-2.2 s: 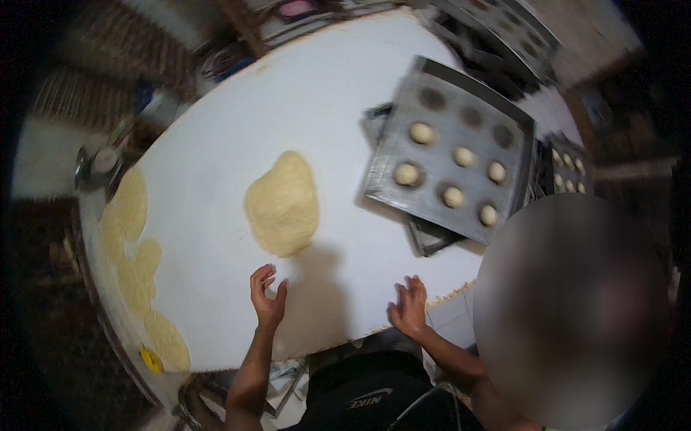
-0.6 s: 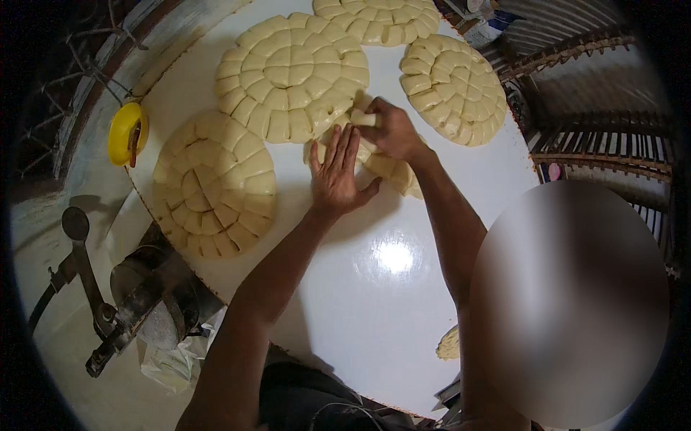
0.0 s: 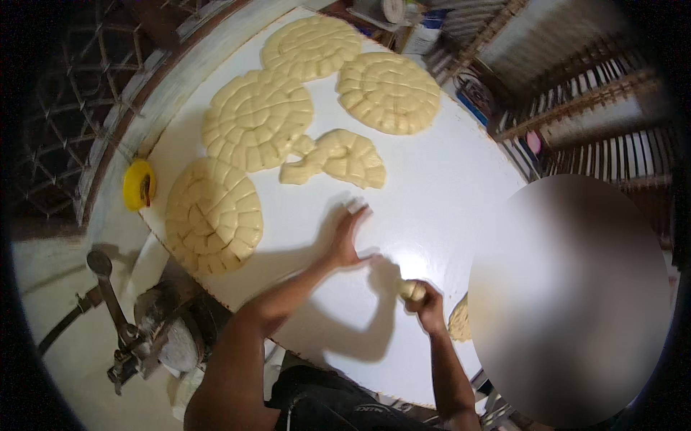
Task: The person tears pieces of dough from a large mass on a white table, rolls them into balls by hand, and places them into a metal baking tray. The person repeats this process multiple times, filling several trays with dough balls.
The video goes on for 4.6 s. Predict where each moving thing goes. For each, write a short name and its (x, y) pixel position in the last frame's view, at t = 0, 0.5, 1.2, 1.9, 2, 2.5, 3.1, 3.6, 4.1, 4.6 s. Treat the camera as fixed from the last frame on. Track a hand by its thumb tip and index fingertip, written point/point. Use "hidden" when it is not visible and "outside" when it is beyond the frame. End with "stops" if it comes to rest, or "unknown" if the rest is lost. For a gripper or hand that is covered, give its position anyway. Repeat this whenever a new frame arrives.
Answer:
small dough ball: (410, 290) (458, 378) (418, 375) (425, 380) hidden hidden hidden hidden (421, 383) (460, 379)
small dough ball: hidden (402, 333) (389, 332) (384, 306) (385, 306) (389, 309) (394, 313) (383, 302) (376, 324) (386, 314)
left hand: (374, 254)/(369, 220) (404, 326)/(400, 321) (395, 324)/(399, 320) (393, 305)/(399, 305) (404, 293)/(409, 290) (453, 315)/(453, 309) (398, 313)/(399, 311) (391, 308)/(394, 303) (387, 318)/(390, 317) (391, 312)/(394, 306)
right hand: (410, 297)/(412, 281) (461, 380)/(464, 376) (425, 367)/(430, 370) (431, 369)/(434, 372) (442, 366)/(445, 368) (455, 335)/(458, 332) (437, 366)/(442, 368) (433, 375)/(435, 378) (430, 371)/(432, 375) (440, 360)/(442, 364)

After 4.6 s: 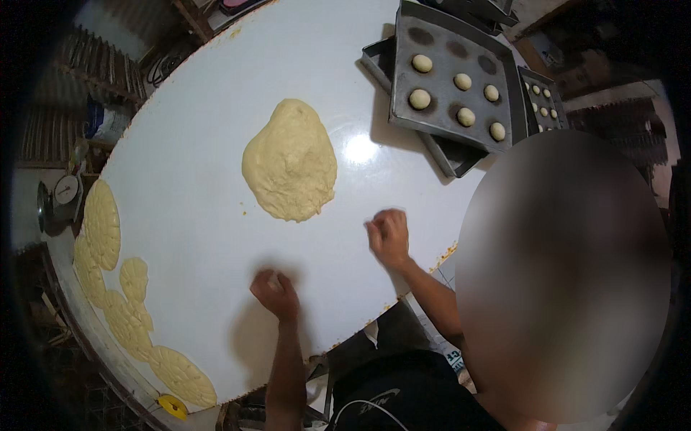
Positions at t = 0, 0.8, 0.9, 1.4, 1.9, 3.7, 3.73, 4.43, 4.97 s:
small dough ball: (422, 200) (453, 99) (468, 55) (458, 47) stops
small dough ball: (274, 281) (359, 143) (416, 69) (425, 34) stops
small dough ball: hidden hidden hidden hidden hidden (398, 251) (390, 251) (378, 219) (401, 240)
small dough ball: hidden hidden hidden hidden hidden (290, 327) (293, 321) (275, 278) (241, 287)
left hand: (274, 274)/(264, 273) (370, 153)/(355, 132) (419, 80)/(408, 60) (398, 115)/(380, 79) (213, 337)/(198, 344) (304, 304)/(288, 304) (310, 299)/(293, 299) (287, 269)/(279, 269) (253, 278)/(248, 277)
right hand: (376, 221)/(383, 220) (454, 109)/(455, 91) (462, 65)/(465, 50) (439, 236)/(436, 214) (302, 292)/(290, 288) (398, 258)/(404, 245) (386, 257)/(392, 244) (371, 228)/(376, 225) (392, 234)/(395, 233)

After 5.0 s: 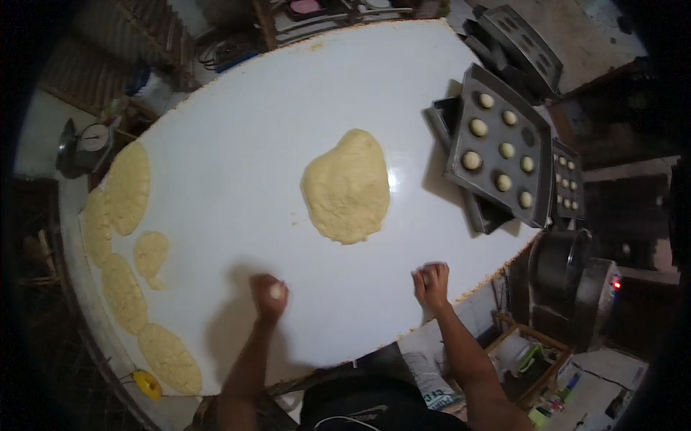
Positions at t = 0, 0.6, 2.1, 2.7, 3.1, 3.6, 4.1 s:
small dough ball: (425, 279) hidden (427, 287) (482, 226) (514, 182) (525, 137) (525, 137)
small dough ball: (276, 291) (294, 305) (308, 314) (310, 309) (322, 313) stops
left hand: (280, 284)/(276, 283) (286, 292)/(284, 290) (300, 302)/(294, 300) (313, 300)/(280, 302) (395, 273)/(372, 271) (401, 267)/(382, 260) (386, 299)/(365, 289)
right hand: (419, 272)/(422, 272) (414, 273)/(419, 270) (421, 273)/(428, 274) (411, 289)/(414, 281) (516, 190)/(518, 171) (528, 203)/(537, 194) (558, 258)/(556, 253)

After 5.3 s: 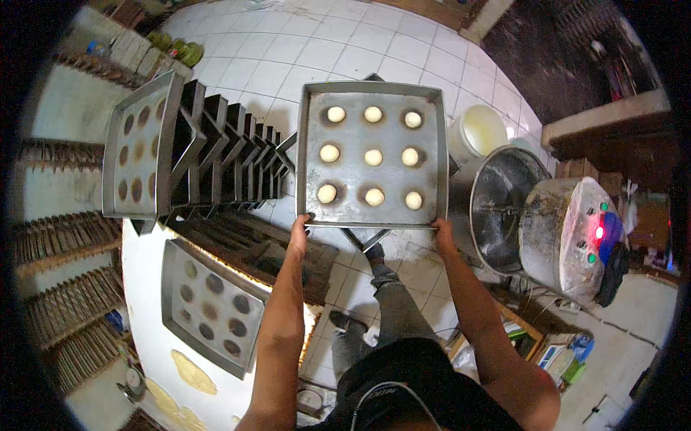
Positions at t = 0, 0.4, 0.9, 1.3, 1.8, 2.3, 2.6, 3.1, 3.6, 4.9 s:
square metal baking tray: (373, 155) (365, 177) stops
small dough ball: (374, 114) (353, 147) (353, 147) (353, 147) (353, 147) (353, 147) (353, 147) (353, 147) (353, 147) hidden
small dough ball: (336, 114) (311, 150) (311, 150) (311, 150) (311, 150) (311, 150) (311, 150) (311, 150) (311, 150) hidden
small dough ball: (412, 120) (397, 149) (397, 149) (397, 149) (397, 149) (397, 149) (397, 149) (397, 149) (397, 149) hidden
small dough ball: (230, 418) (230, 418) (230, 418) (232, 399) (228, 352) stops
left hand: (312, 215)/(317, 214) (328, 325)/(325, 322) (240, 400)/(228, 404) (241, 396)/(235, 390) (247, 352)/(225, 341) (240, 382)/(224, 383) (241, 381)/(225, 382) (238, 383)/(225, 384) (234, 384)/(222, 385) (227, 407)/(222, 406)
right hand: (437, 223)/(435, 222) (435, 253)/(435, 250) (366, 336)/(369, 334) (289, 351)/(288, 337) (282, 355)/(282, 342) (212, 292)/(211, 287) (340, 337)/(340, 334) (244, 285)/(247, 271) (290, 320)/(294, 319) (249, 403)/(243, 395)

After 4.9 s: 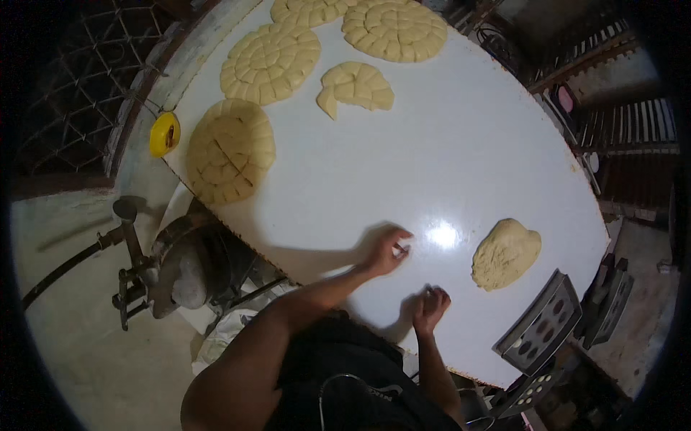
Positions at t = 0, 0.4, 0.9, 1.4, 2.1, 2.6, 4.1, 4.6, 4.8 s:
piece of dough: (378, 97) (378, 97) (413, 119) (401, 219) (411, 327) (439, 328) (399, 292) stops
small piece of dough: hidden hidden hidden hidden hidden hidden (405, 298) (436, 351) (438, 336)
left hand: (404, 243)/(405, 231) (326, 141)/(318, 128) (327, 146)/(319, 131) (350, 189)/(344, 176) (384, 309)/(384, 298) (418, 302)/(423, 290) (380, 287)/(385, 273) (382, 303)/(401, 290) (379, 301)/(398, 289)
right hand: (420, 298)/(429, 288) (401, 105)/(412, 104) (419, 122)/(417, 118) (405, 233)/(408, 226) (438, 331)/(440, 328) (444, 343)/(452, 338) (400, 305)/(409, 296) (439, 349)/(432, 338) (446, 335)/(450, 331)

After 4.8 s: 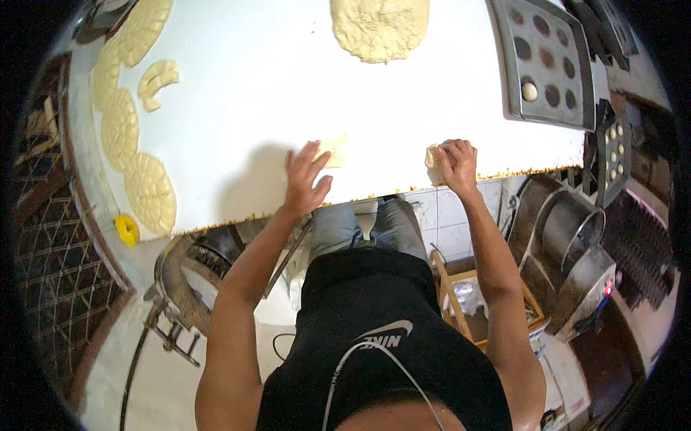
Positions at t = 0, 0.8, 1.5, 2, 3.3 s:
piece of dough: (331, 152) (330, 123) (341, 140) hidden (331, 133)
small piece of dough: (434, 157) (436, 126) hidden hidden hidden
left hand: (329, 176)/(327, 149) (340, 126)/(331, 123) (338, 132)/(333, 127) (342, 115)/(341, 101) (331, 128)/(326, 124)
right hand: (441, 149)/(444, 142) (419, 128)/(426, 126) (414, 137)/(418, 133) (421, 150)/(422, 143) (416, 135)/(422, 133)

